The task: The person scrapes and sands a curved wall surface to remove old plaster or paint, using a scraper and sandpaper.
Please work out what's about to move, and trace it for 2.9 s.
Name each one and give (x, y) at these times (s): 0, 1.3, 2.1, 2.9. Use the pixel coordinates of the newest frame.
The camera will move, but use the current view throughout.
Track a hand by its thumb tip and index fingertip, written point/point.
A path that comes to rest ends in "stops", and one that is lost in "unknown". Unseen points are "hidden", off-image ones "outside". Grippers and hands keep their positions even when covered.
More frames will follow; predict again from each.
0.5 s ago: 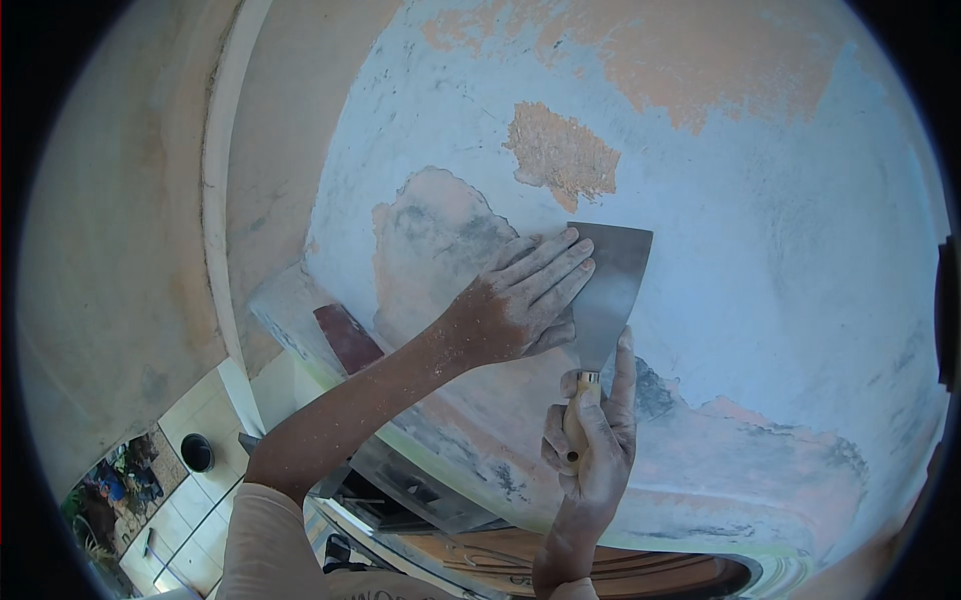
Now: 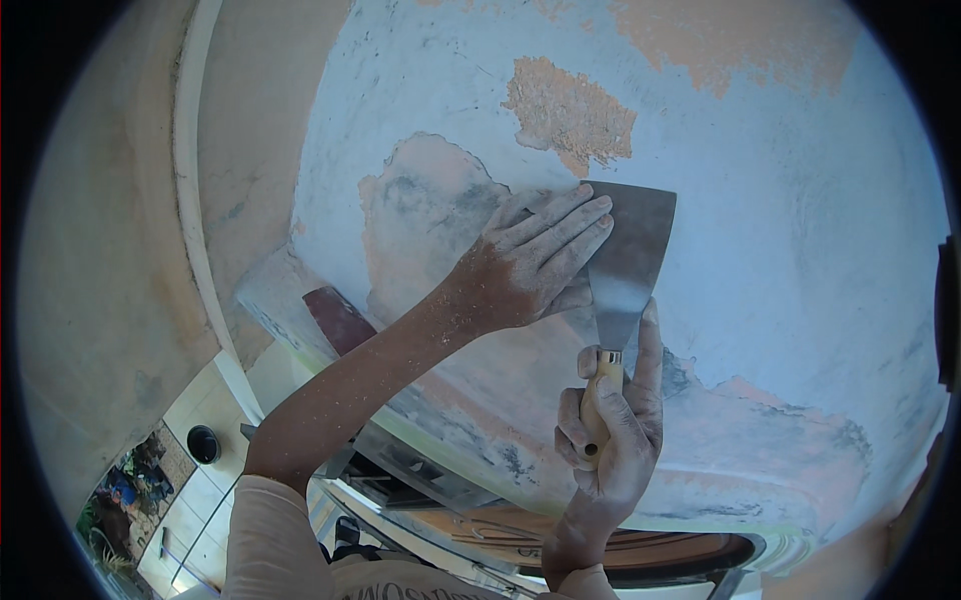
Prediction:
metal scraper with wooden handle: (619, 300) (608, 286) (596, 295) (619, 289)
left hand: (593, 293)/(605, 220) (565, 246)/(600, 189) (569, 288)/(590, 234) (594, 291)/(608, 222)
right hand: (610, 375)/(643, 309) (626, 338)/(586, 291) (603, 368)/(604, 314) (619, 365)/(640, 311)

